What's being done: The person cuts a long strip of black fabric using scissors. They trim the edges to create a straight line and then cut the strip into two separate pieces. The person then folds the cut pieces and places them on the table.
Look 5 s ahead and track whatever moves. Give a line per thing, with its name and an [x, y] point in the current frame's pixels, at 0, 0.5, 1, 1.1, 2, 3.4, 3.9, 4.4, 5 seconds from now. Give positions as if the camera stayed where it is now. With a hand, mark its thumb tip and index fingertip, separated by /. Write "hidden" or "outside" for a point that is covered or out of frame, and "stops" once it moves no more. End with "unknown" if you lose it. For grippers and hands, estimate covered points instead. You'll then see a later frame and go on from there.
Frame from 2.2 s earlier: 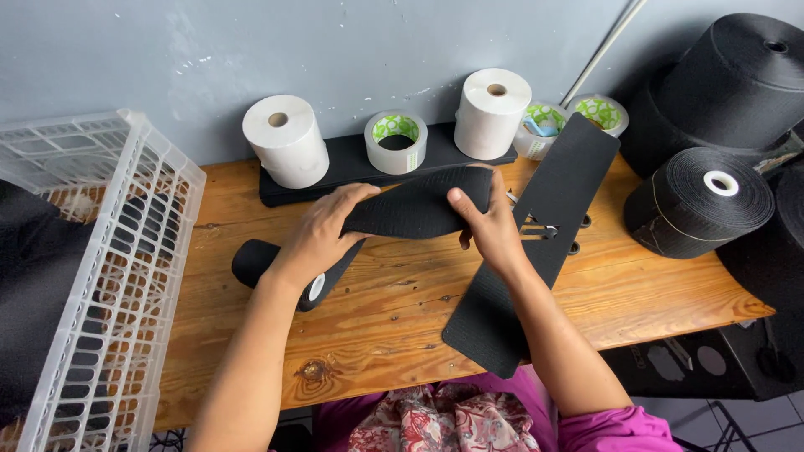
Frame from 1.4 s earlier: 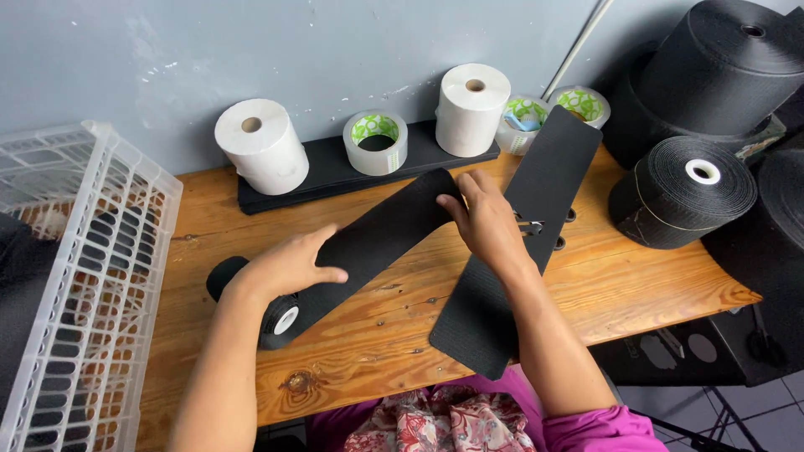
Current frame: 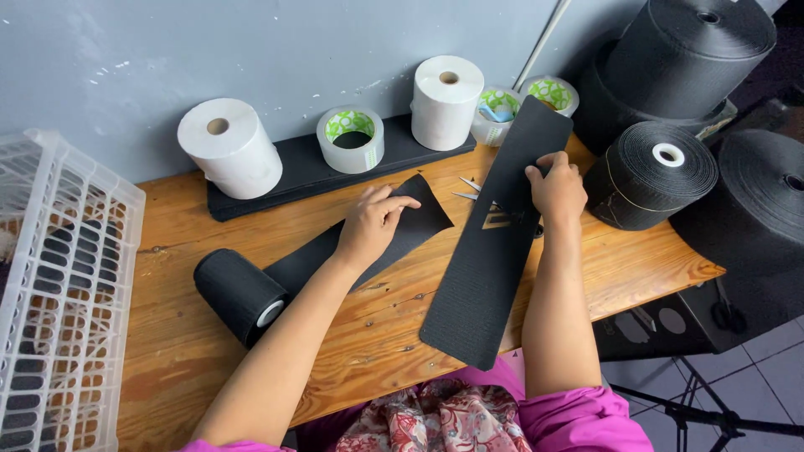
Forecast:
small black fabric roll with loose end: [240, 295] [239, 295] [240, 293] [238, 292] [245, 288] [282, 244] [276, 251] [228, 270] [244, 350]
black strip with logo cutout: [499, 226] [519, 210] [489, 266] [484, 229] [414, 278] [379, 285] [372, 287] [391, 278] [421, 258]
left hand: [397, 205]/[417, 208] [393, 201]/[408, 190] [387, 181]/[400, 168] [388, 181]/[401, 169] [412, 191]/[423, 181] [422, 174]/[428, 149] [408, 201]/[393, 147] [301, 276]/[279, 254] [259, 307]/[272, 267]
right hand: [530, 170]/[545, 166] [596, 138]/[598, 120] [495, 161]/[487, 147] [558, 139]/[562, 114] [490, 212]/[548, 151] [467, 191]/[471, 182] [450, 177]/[451, 175] [490, 164]/[494, 171] [532, 159]/[532, 167]

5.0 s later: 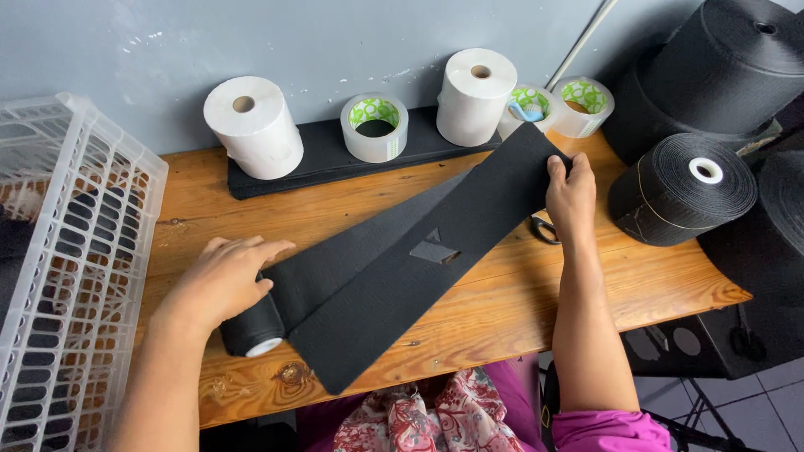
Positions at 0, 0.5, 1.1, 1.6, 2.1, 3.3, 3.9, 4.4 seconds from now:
small black fabric roll with loose end: [251, 324] [219, 270] [228, 257] [215, 247] [211, 225] [189, 227] [193, 232] [205, 226]
black strip with logo cutout: [433, 250] [432, 233] [427, 225] [418, 228] [408, 211] [401, 198] [410, 209] [424, 198]
left hand: [269, 284]/[284, 245] [352, 303]/[309, 254] [336, 318]/[338, 251] [325, 322]/[320, 241] [302, 282]/[296, 214] [288, 243]/[285, 215] [300, 255]/[293, 221] [313, 261]/[300, 213]
right hand: [558, 159]/[557, 167] [569, 160]/[567, 166] [564, 162]/[562, 168] [549, 171]/[548, 178] [538, 177]/[542, 176] [537, 172]/[533, 186] [580, 148]/[582, 137] [627, 161]/[632, 143]

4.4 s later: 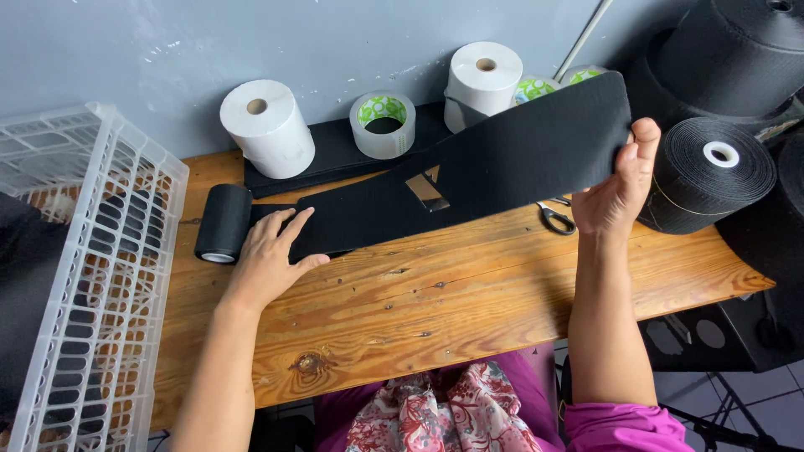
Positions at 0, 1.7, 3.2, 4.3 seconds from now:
small black fabric roll with loose end: [222, 222] [282, 243] [295, 216] [198, 244]
black strip with logo cutout: [431, 190] hidden [374, 231] [417, 229]
left hand: [325, 254]/[311, 208] [372, 271]/[376, 254] [441, 264]/[428, 243] [261, 253]/[261, 233]

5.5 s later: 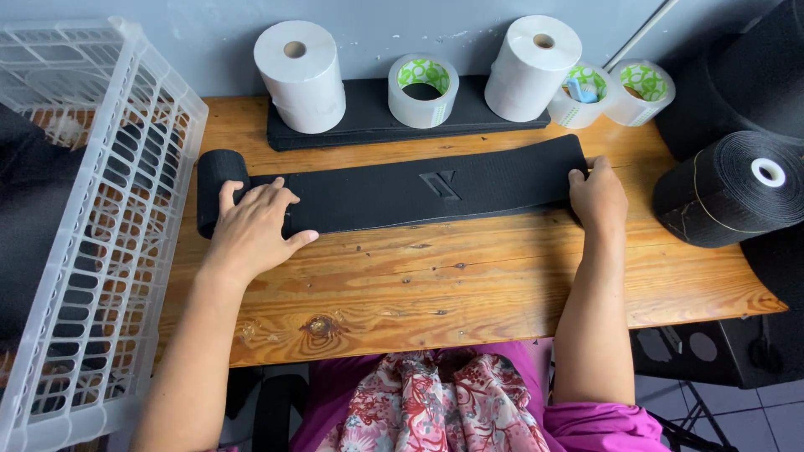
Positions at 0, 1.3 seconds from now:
left hand: [312, 233]/[294, 203] [287, 200]/[301, 164]
right hand: [577, 173]/[588, 167] [594, 174]/[603, 163]

